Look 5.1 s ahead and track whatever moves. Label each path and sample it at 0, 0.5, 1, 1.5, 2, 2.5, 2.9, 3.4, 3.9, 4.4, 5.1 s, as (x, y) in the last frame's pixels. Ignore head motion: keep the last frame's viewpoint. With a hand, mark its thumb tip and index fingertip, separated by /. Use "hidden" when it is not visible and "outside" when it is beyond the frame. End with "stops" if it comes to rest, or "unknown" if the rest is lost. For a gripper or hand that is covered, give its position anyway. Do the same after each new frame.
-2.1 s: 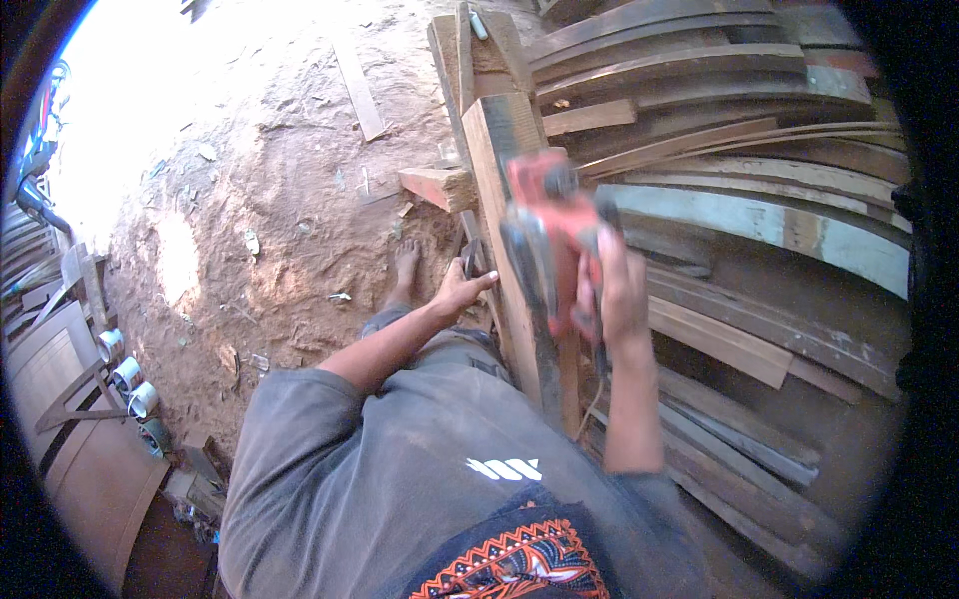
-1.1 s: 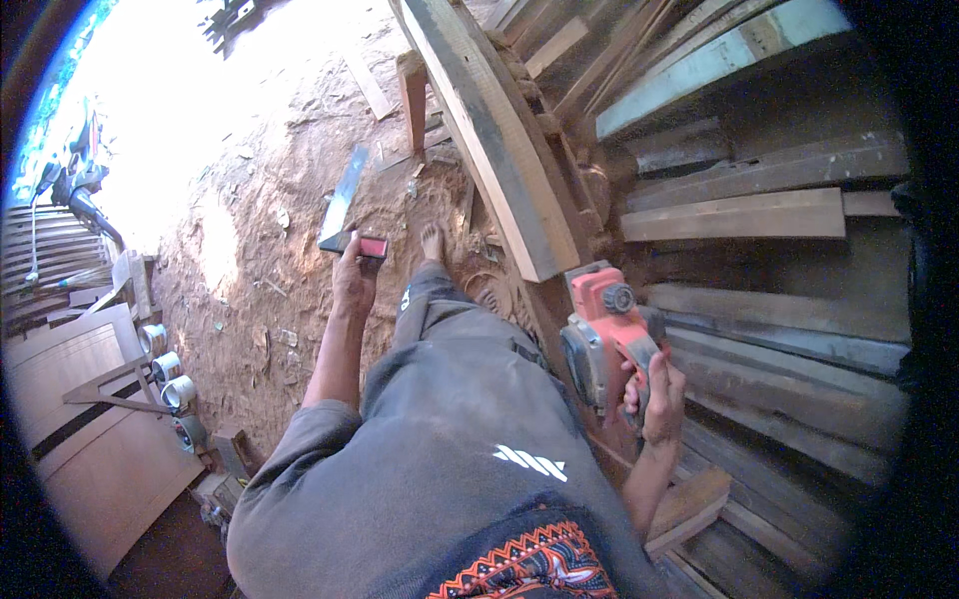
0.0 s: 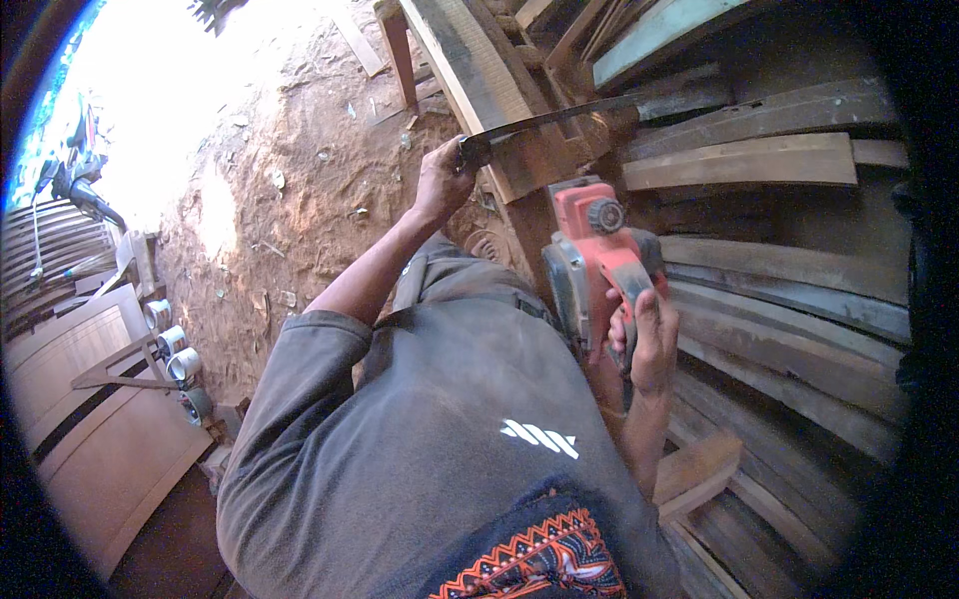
red electric hand planer: (602, 270) (532, 129) (583, 217) (481, 19) (554, 201) (508, 103) (557, 166) (483, 45) (611, 307) (617, 304) (598, 259)
metal try square with red handle: (517, 127) (403, 119) (334, 148) (332, 120) (332, 157) (330, 155) (342, 141) (336, 140) (511, 147) (531, 151) (525, 121)
left hand: (479, 159)/(482, 147) (402, 176)/(395, 164) (343, 195)/(339, 193) (344, 174)/(339, 172) (349, 200)/(345, 200) (347, 200)/(343, 196) (351, 191)/(348, 190) (346, 191)/(344, 190) (471, 182)/(468, 174) (481, 184)/(491, 174) (482, 148)/(479, 143)
right hand: (647, 289)/(613, 297) (563, 76)/(566, 137) (631, 223)/(624, 266) outside/(475, 3) (595, 203)/(590, 247) (532, 56)/(544, 111) (595, 155)/(593, 206) outside/(484, 30) (649, 310)/(623, 331) (645, 320)/(616, 327) (631, 265)/(621, 303)

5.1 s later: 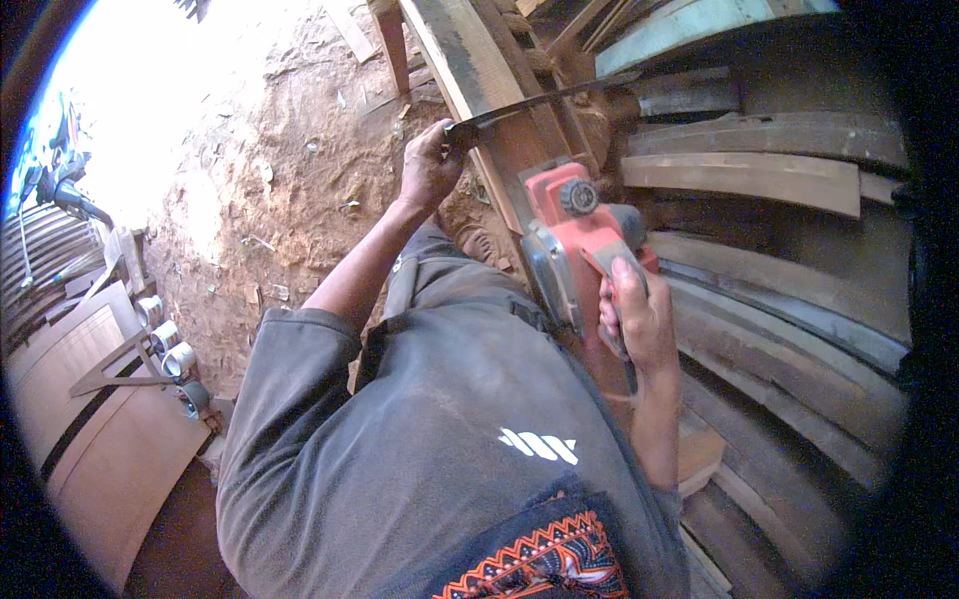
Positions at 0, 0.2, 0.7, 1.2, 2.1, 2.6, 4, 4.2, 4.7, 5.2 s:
red electric hand planer: (584, 252) (527, 119) (563, 185) (535, 119) outside (478, 26) (559, 186) (514, 93) outside (479, 52)
metal try square with red handle: (509, 109) (423, 94) (292, 150) (308, 45) outside (273, 85) (316, 137) (307, 131) (270, 148) (289, 109)
left hand: (465, 138)/(463, 133) (418, 141)/(417, 129) (309, 195)/(303, 196) (309, 93)/(307, 89) (316, 6)/(313, 4) (279, 116)/(276, 121) (325, 174)/(323, 177) (315, 170)/(314, 172) (286, 174)/(285, 178) (305, 149)/(301, 151)
right hand: (618, 257)/(608, 295) (553, 73)/(529, 112) (592, 177)/(588, 211) (577, 105)/(575, 154) outside (513, 10)/(524, 59) (610, 194)/(602, 239) (560, 79)/(561, 125) outside (513, 10)/(521, 59)

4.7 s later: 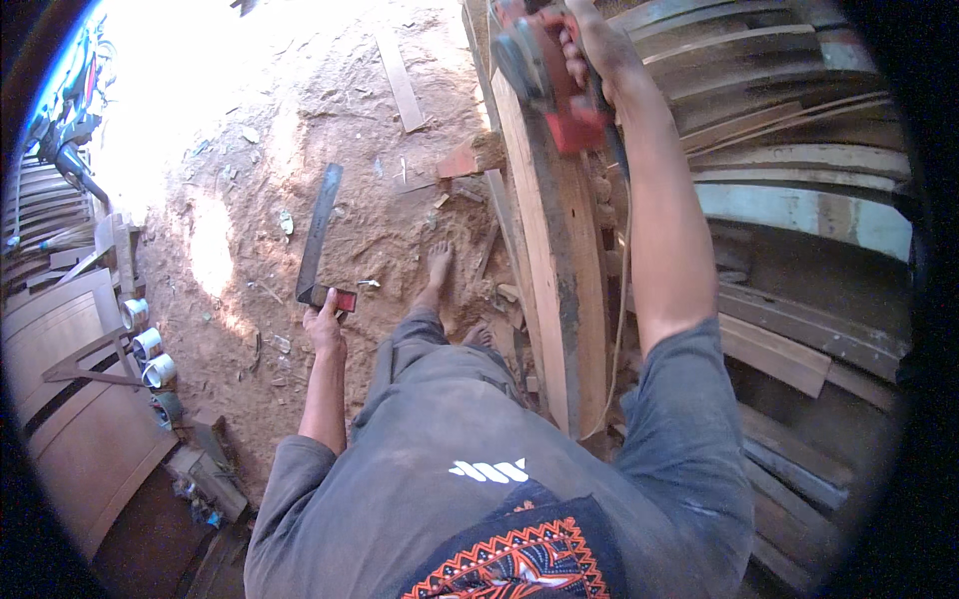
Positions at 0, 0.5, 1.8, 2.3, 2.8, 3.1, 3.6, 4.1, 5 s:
red electric hand planer: (550, 72) (595, 350) (602, 477) (595, 403) (597, 464) (590, 397) (609, 445) (611, 421) (615, 354)
metal try square with red handle: (315, 252) (351, 237) (583, 343) (450, 311) (395, 308) (389, 294) (377, 302) (429, 202) (561, 124)
left hand: (331, 290)/(328, 291) (364, 291)/(357, 285) (536, 361)/(545, 351) (445, 365)/(439, 356) (399, 360)/(391, 350) (402, 349)/(396, 341) (386, 356)/(379, 348) (411, 268)/(406, 258) (491, 157)/(495, 144)
right hand: (577, 11)/(569, 53) (644, 335)/(622, 359) (623, 500)/(604, 494) (641, 382)/(615, 387) (622, 478)/(609, 487) (632, 381)/(608, 392) (637, 451)/(621, 465) (641, 434)/(622, 449) (656, 362)/(630, 389)

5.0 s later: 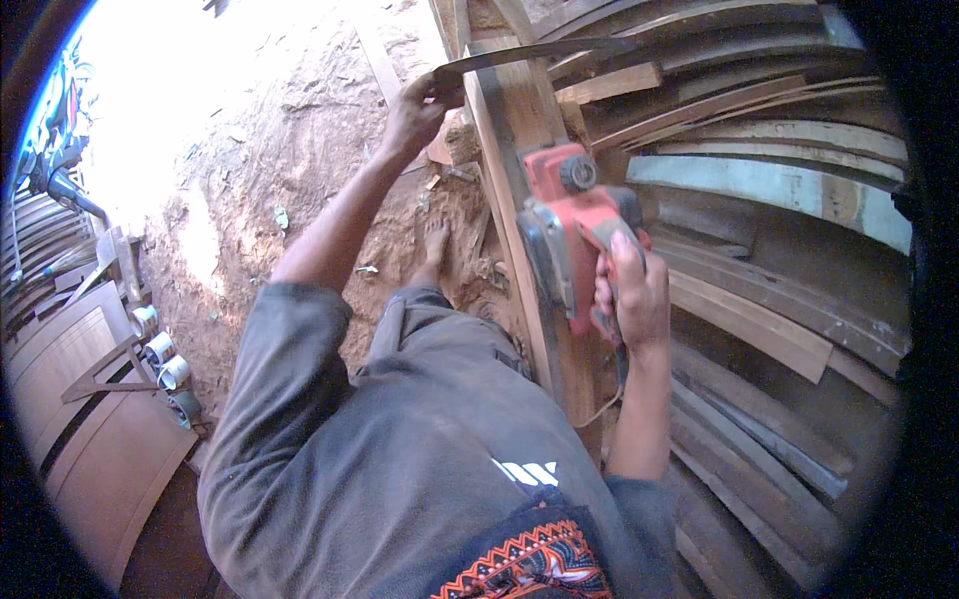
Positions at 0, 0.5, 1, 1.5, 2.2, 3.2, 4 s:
red electric hand planer: (580, 232) (518, 54) (595, 324) (521, 39) (541, 139) (597, 363) (583, 289)
metal try square with red handle: (506, 55) (312, 134) (410, 78) (435, 84) (333, 207) (508, 87) (499, 27)
left hand: (449, 92)/(451, 82) (326, 195)/(317, 189) (413, 123)/(406, 119) (436, 130)/(436, 128) (351, 239)/(349, 240) (466, 123)/(463, 111) (459, 60)/(455, 47)
right hand: (622, 232)/(605, 271) outside/(529, 37) (632, 352)/(618, 379) outside/(540, 27) (588, 99)/(578, 153) (630, 384)/(602, 394) (610, 312)/(596, 339)

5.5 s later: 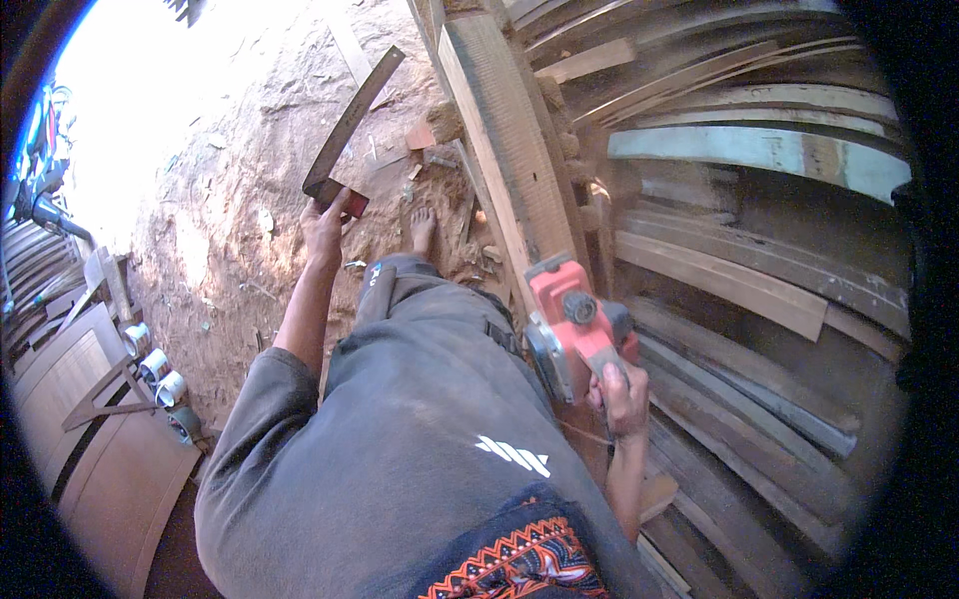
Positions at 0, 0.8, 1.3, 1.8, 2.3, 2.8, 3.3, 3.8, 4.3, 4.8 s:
red electric hand planer: (580, 332) (477, 63) (601, 385) (604, 437) (594, 427) (592, 412) (589, 400) (601, 425) stops
metal try square with red handle: (340, 136) (280, 209) (325, 211) (583, 335) (588, 332) (577, 339) stops
left hand: (345, 192)/(341, 191) (311, 251)/(306, 251) (333, 239)/(327, 231) (505, 297)/(506, 285) (510, 299)/(504, 278) (448, 300)/(436, 287) (412, 307)/(408, 305) (435, 404)/(434, 383) outside outside
right hand: (608, 360)/(598, 383) outside/(502, 32) (640, 390)/(611, 392) (609, 440)/(594, 442) (601, 429)/(584, 432) (600, 416)/(582, 421) (596, 406)/(580, 411) (634, 413)/(638, 405) outside outside

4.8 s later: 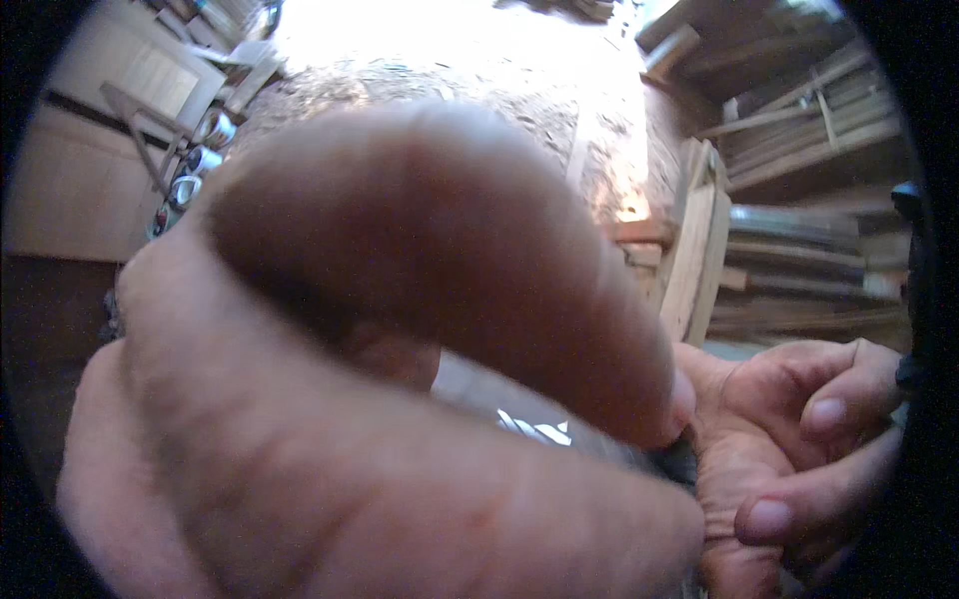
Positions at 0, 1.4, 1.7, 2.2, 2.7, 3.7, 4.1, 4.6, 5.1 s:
small pale blue lighter: hidden hidden (687, 185) (743, 290) (499, 264) hidden hidden hidden hidden
left hand: outside (434, 221)/(431, 225) (446, 199)/(444, 204) (487, 147)/(486, 148) (584, 138)/(582, 140) (508, 314)/(506, 313) (485, 357)/(487, 355) (466, 419)/(463, 418) (515, 388)/(513, 384)
right hand: outside/(745, 566) (692, 177)/(694, 164) (692, 186)/(693, 179) (754, 261)/(747, 270) (513, 250)/(504, 269) (364, 372)/(353, 366) (383, 333)/(367, 331) (513, 456)/(504, 448) (389, 411)/(379, 402)

